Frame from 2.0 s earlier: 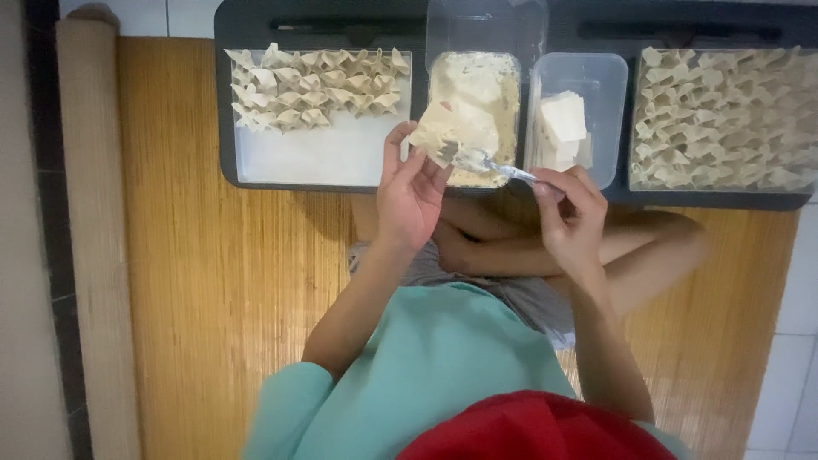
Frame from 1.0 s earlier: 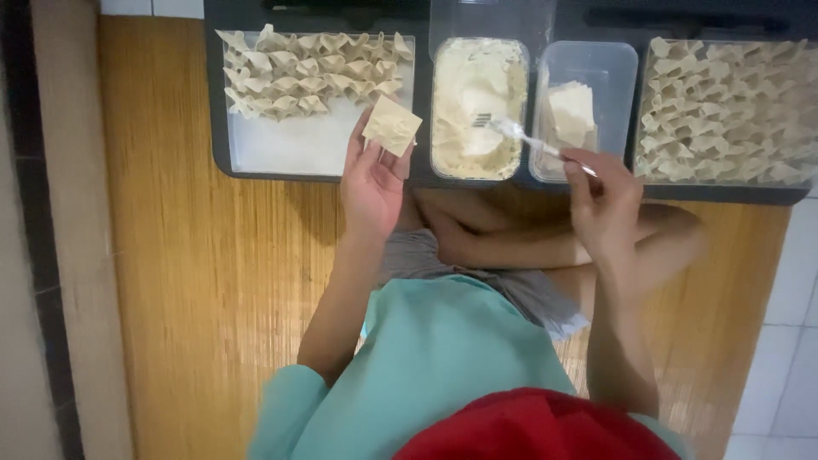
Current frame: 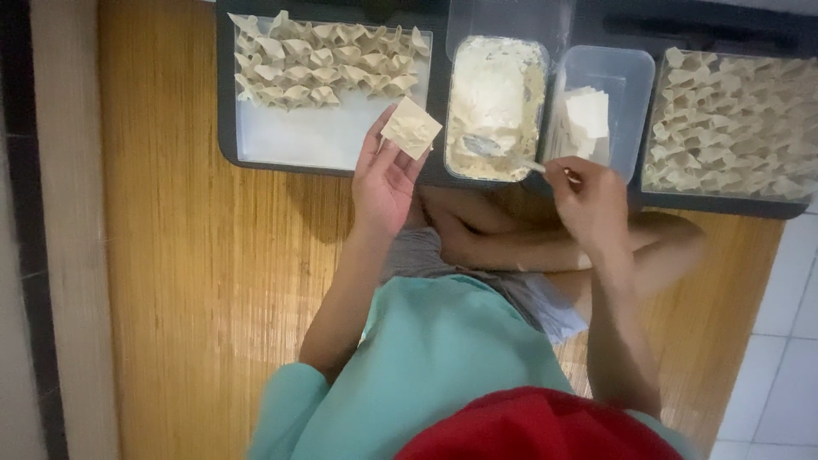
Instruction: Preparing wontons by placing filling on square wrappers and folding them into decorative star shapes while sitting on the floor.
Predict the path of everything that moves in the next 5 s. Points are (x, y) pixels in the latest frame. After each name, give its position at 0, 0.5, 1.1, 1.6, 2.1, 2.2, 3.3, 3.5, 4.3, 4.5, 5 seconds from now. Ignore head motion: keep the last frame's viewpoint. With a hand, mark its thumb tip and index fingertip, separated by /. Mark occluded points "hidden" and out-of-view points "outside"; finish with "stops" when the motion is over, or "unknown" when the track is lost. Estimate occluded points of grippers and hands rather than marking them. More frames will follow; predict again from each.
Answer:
metal fork: (521, 161) (558, 138) (517, 169) (536, 164) (545, 146) (542, 147) (526, 142) stops
square wonton wrapper: (412, 128) (429, 128) (454, 124) (447, 122) (426, 128) (424, 129) (483, 157) (486, 158) (503, 182) (504, 201) (499, 230)
left hand: (392, 138)/(389, 106) (407, 136)/(407, 104) (432, 139)/(433, 102) (424, 134)/(424, 98) (405, 137)/(405, 103) (403, 140)/(404, 105) (476, 187)/(455, 137) (478, 186)/(458, 141) (503, 215)/(471, 161) (508, 227)/(470, 165) (509, 250)/(472, 197)
right hand: (557, 164)/(548, 168) (602, 168)/(590, 167) (555, 184)/(546, 175) (579, 180)/(572, 173) (593, 172)/(587, 166) (587, 172)/(578, 167) (508, 175)/(509, 156) (505, 180)/(515, 154) (520, 203)/(534, 164) (519, 222)/(527, 182) (521, 247)/(522, 204)

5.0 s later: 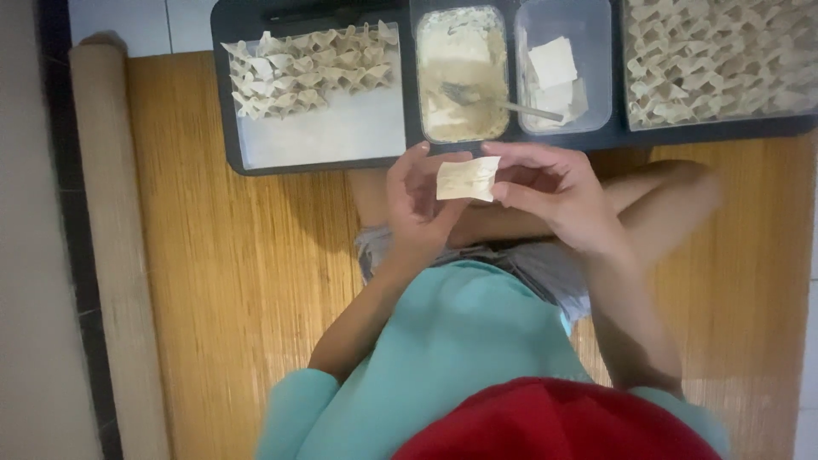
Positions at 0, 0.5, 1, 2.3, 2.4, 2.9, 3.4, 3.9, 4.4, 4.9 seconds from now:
metal fork: (504, 105) (504, 105) (504, 105) (503, 90) (510, 91) (527, 101) (486, 99) (501, 96) (553, 76) (538, 109)
square wonton wrapper: (467, 179) (454, 171) (441, 175) (399, 155) (400, 155) (407, 157) (404, 158) (401, 149) (415, 135) (442, 114)
left hand: (476, 195)/(427, 146) (463, 185)/(423, 139) (415, 172)/(435, 161) (372, 162)/(389, 141) (375, 164)/(390, 141) (380, 166)/(396, 144) (378, 162)/(392, 144) (378, 164)/(390, 137) (392, 149)/(403, 122) (411, 129)/(423, 99)
right hand: (494, 195)/(490, 153) (479, 168)/(474, 149) (460, 169)/(453, 150) (528, 86)/(514, 93) (541, 85)/(533, 84) (541, 87)/(540, 90) (512, 84)/(498, 106) (545, 77)/(533, 84) (613, 69)/(598, 73) (596, 118)/(583, 121)

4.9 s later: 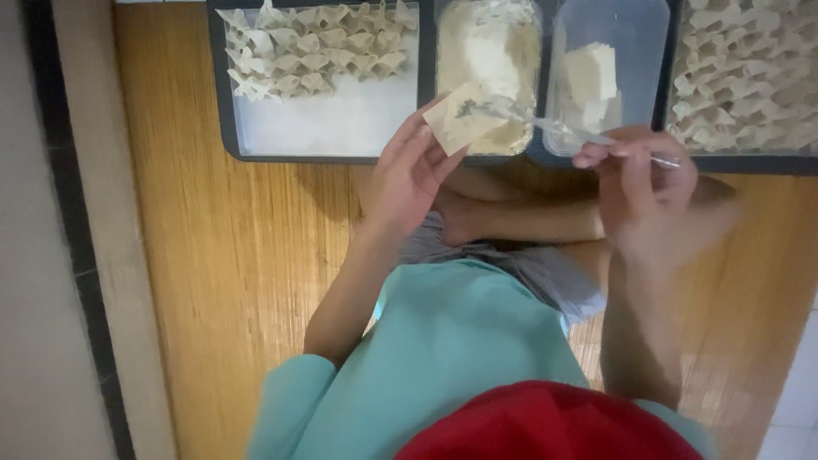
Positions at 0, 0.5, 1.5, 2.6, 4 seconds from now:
metal fork: (569, 130) (531, 148) (537, 120) (536, 108) (524, 137)
square wonton wrapper: (460, 119) (454, 116) (395, 126) (404, 129) (445, 133)
left hand: (425, 133)/(441, 99) (422, 126)/(434, 102) (371, 130)/(378, 107) (382, 136)/(388, 111) (416, 137)/(432, 114)
right hand: (634, 151)/(619, 152) (600, 172)/(584, 174) (590, 124)/(561, 129) (607, 98)/(573, 115) (598, 140)/(570, 149)

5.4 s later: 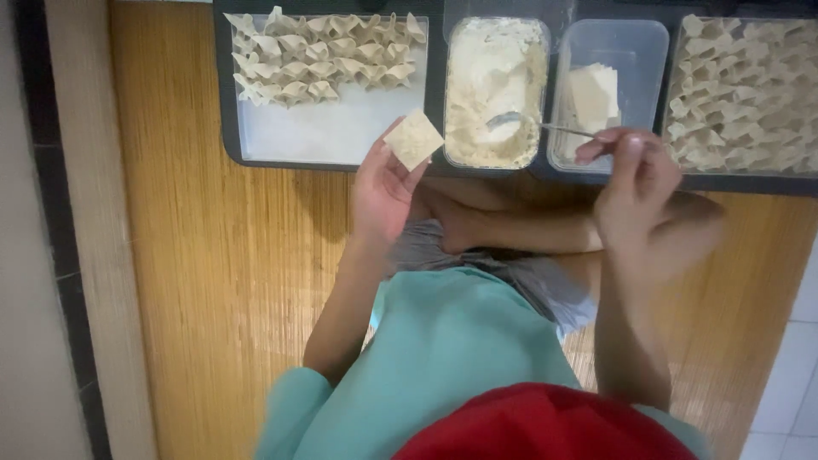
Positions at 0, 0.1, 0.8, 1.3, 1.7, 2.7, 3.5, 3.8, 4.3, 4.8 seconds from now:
metal fork: (562, 129) (561, 125) (526, 138) (560, 125) (606, 119) (535, 155) (552, 127) (531, 131) (544, 129) (591, 127)
square wonton wrapper: (414, 139) (409, 140) (413, 140) (415, 140) (426, 141) (459, 161) (417, 144) (417, 145) (415, 141) (429, 139)
left hand: (387, 153)/(401, 120) (384, 151)/(396, 121) (388, 147)/(400, 119) (392, 149)/(402, 120) (402, 152)/(413, 120) (430, 156)/(447, 137) (391, 149)/(406, 124) (392, 146)/(403, 121) (390, 145)/(402, 121) (404, 150)/(416, 118)
right hand: (628, 138)/(604, 137) (615, 132)/(587, 131) (574, 125)/(543, 142) (650, 117)/(609, 126) (697, 131)/(671, 129) (618, 141)/(594, 160) (610, 124)/(581, 129) (580, 119)/(555, 134) (617, 114)/(588, 134) (678, 127)/(654, 131)

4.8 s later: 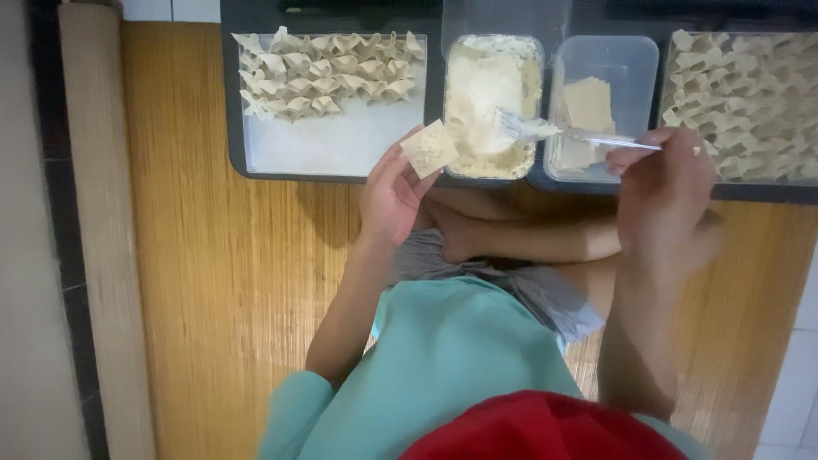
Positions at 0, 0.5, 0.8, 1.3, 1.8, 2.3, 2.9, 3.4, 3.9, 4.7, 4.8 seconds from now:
metal fork: (588, 137) (550, 144) (526, 147) (533, 143) (566, 130) (550, 161) (539, 171) (548, 155) (546, 174) (593, 140) (596, 132)
square wonton wrapper: (429, 148) (415, 146) (413, 148) (412, 150) (416, 149) (444, 155) (454, 160) (467, 174) (494, 228) (480, 201) (465, 184)
left hand: (405, 158)/(418, 128) (391, 152)/(402, 125) (389, 150)/(401, 127) (388, 153)/(399, 128) (393, 160)/(404, 129) (423, 161)/(437, 131) (431, 166)/(446, 138) (435, 175)/(453, 157) (465, 212)/(493, 202) (451, 194)/(477, 177) (437, 182)/(460, 160)
right hand: (673, 138)/(649, 142) (597, 144)/(572, 150) (572, 139)/(545, 153) (602, 132)/(574, 144) (645, 132)/(621, 135) (636, 157)/(597, 161) (588, 183)/(568, 174) (632, 166)/(613, 173) (614, 128)/(611, 141) (658, 113)/(657, 122) (666, 113)/(666, 120)

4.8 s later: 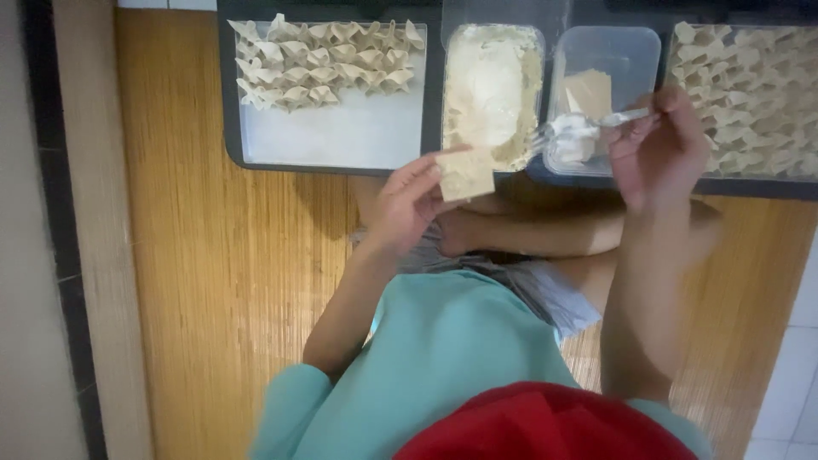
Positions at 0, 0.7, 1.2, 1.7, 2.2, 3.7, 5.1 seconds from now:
metal fork: (598, 124) (520, 147) (497, 141) stops
square wonton wrapper: (465, 174) (430, 136) (461, 153) (494, 178) (497, 198) (540, 291) (550, 233)
left hand: (437, 172)/(460, 150) (408, 154)/(413, 112) (449, 184)/(441, 131) (493, 209)/(473, 150) (502, 225)/(478, 162) (552, 322)/(556, 292) (557, 227)/(576, 214)
right hand: (670, 102)/(670, 108) (552, 162)/(546, 158) (501, 163)/(496, 144) (524, 168)/(521, 154) (531, 190)/(529, 178) (566, 276)/(559, 265) (543, 247)/(552, 229)

